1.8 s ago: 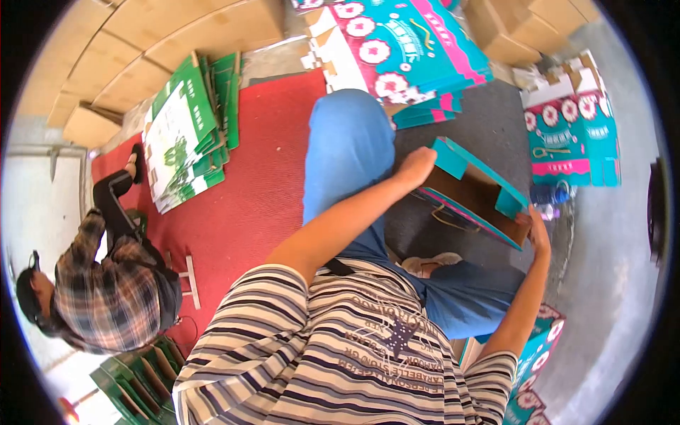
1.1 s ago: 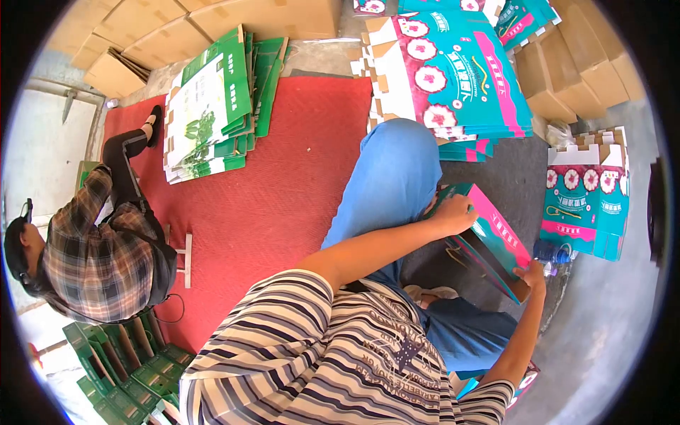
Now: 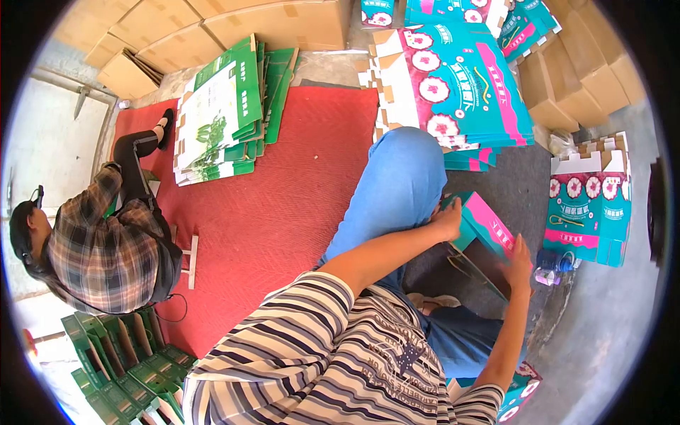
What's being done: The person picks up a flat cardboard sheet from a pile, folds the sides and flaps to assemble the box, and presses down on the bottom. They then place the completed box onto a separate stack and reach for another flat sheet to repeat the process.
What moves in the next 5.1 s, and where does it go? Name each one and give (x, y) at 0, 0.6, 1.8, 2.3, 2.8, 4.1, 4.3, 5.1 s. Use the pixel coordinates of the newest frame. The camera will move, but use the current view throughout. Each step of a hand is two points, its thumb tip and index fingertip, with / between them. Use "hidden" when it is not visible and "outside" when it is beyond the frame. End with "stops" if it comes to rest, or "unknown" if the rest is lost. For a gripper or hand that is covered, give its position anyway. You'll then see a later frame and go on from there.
teal and pink cardboard gift box: (480, 240) (485, 245) (546, 372) (499, 423) outside outside outside outside
stack of teal gift boxes: (517, 391) (517, 391) (517, 391) (517, 391) (517, 391) (489, 372) (487, 376) (476, 398)
left hand: (452, 231)/(456, 193) (455, 227)/(456, 195) (530, 363)/(550, 344) (489, 413)/(521, 407) (482, 409)/(512, 416) (496, 330)/(520, 320) stops
right hand: (501, 260)/(520, 233) (504, 298)/(510, 282) outside outside outside (487, 332)/(485, 336) (482, 340)/(481, 346) (475, 363)/(472, 366)

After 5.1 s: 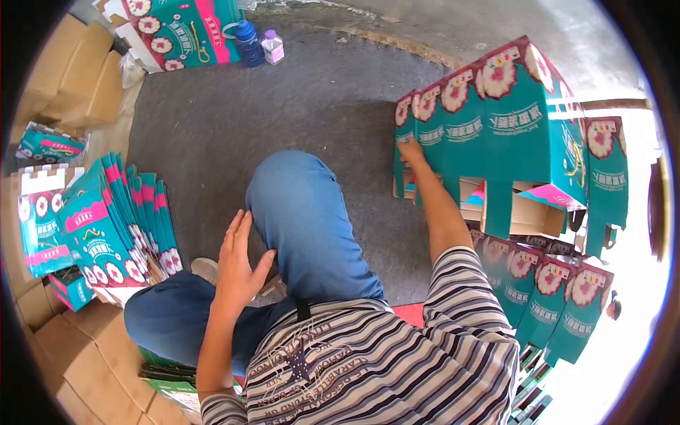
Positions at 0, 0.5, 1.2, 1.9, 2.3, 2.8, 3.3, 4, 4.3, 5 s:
teal and pink cardboard gift box: (537, 133) (546, 138) (547, 200) stops
teal and pink cardboard gift box: (96, 239) (96, 239) (106, 247) (111, 243) (102, 265) (79, 248) (162, 190) (216, 184) (220, 159) (231, 165)
stack of teal gift boxes: (452, 138) (468, 146) (475, 149) stops
left hand: (269, 250)/(247, 211) (216, 283)/(182, 251) (163, 301)/(164, 299) (144, 304)/(147, 300) (124, 312)/(125, 308) (99, 327)/(89, 314) (213, 307)/(200, 284) (189, 241)/(155, 226) (194, 300)/(168, 283) (223, 290)/(192, 262)
right hand: (397, 141)/(406, 137) (420, 134)/(421, 136) (307, 101)/(303, 93) (200, 188)/(205, 170) (205, 189)/(208, 170) (117, 263)/(113, 241) (128, 247)/(135, 235) (198, 199)/(207, 198) (202, 127)/(215, 139) (194, 106)/(163, 92)

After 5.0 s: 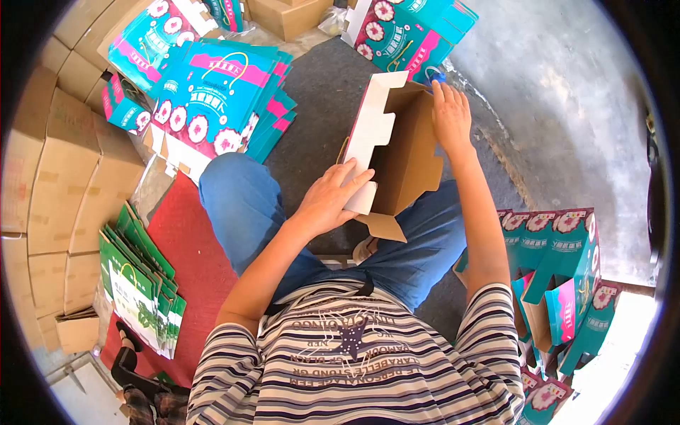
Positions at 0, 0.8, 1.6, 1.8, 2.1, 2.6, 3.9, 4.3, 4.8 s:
teal and pink cardboard gift box: (393, 149) (390, 150) (388, 155) (388, 154) (386, 150) (353, 150) (354, 166) (370, 172) (364, 158)
left hand: (353, 208)/(371, 168) (369, 210)/(380, 174) (364, 226)/(362, 205) (374, 205)/(369, 184) (409, 223)/(401, 193) (334, 187)/(324, 176) (271, 156)/(287, 165) (297, 164)/(307, 165) (274, 154)/(298, 153)
right hand: (440, 101)/(437, 78) (433, 84)/(433, 83) (418, 112)/(425, 109) (418, 110)/(424, 111) (423, 109)/(428, 110) (420, 120)/(431, 145) (430, 108)/(413, 126) (431, 119)/(414, 129) (427, 132)/(418, 131)

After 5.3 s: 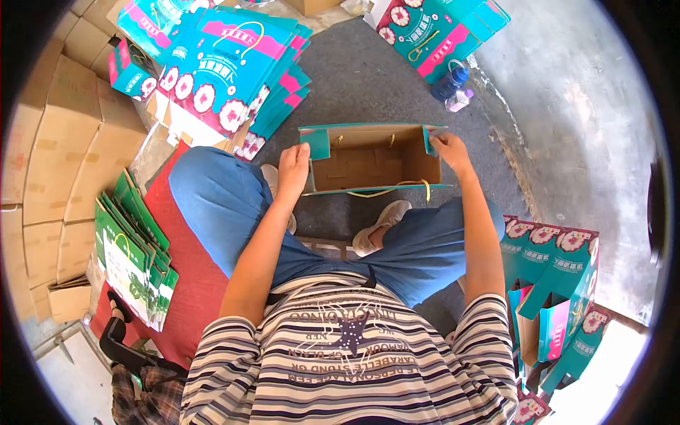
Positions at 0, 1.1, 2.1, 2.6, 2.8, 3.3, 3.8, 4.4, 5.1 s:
teal and pink cardboard gift box: (372, 159) (372, 161) (372, 157) (370, 161) (368, 161) (369, 163) (369, 161) (375, 157) (436, 128)
left hand: (306, 142)/(304, 144) (329, 161)/(313, 154) (327, 161)/(313, 154) (306, 159)/(301, 157) (309, 155)/(307, 153) (321, 174)/(295, 138) (322, 174)/(294, 137) (311, 154)/(305, 154) (365, 144)/(360, 127)
right hand: (430, 136)/(431, 142) (429, 147)/(428, 144) (431, 122)/(438, 117) (421, 156)/(430, 139) (413, 156)/(415, 127) (411, 154)/(413, 127) (416, 180)/(423, 168) (417, 160)/(428, 135) (509, 181)/(543, 171)

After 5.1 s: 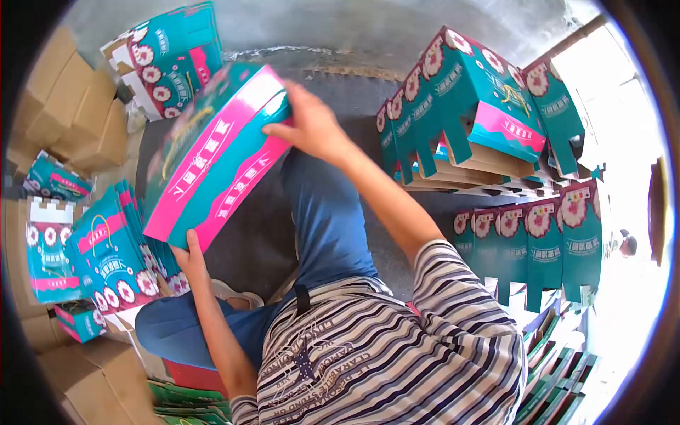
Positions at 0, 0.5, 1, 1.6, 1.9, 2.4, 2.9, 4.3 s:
teal and pink cardboard gift box: (218, 154) (502, 85) (507, 95) (508, 106) stops
stack of teal gift boxes: (533, 244) (533, 244) (533, 244) (533, 244) (611, 255) (584, 238) (566, 226) (535, 222)
left hand: (188, 227)/(179, 219) (486, 122)/(480, 62) (517, 125)/(511, 77) (353, 150)/(349, 124) (336, 150)/(326, 142) (331, 162)/(325, 136) (325, 160)/(320, 136) (302, 167)/(299, 143)
right hand: (268, 126)/(284, 78) (561, 142)/(574, 135) (557, 149)/(565, 153) (472, 235)/(465, 238) (505, 251)/(487, 254) (503, 257)/(481, 251) (507, 254)/(489, 247) (499, 246)/(494, 246)

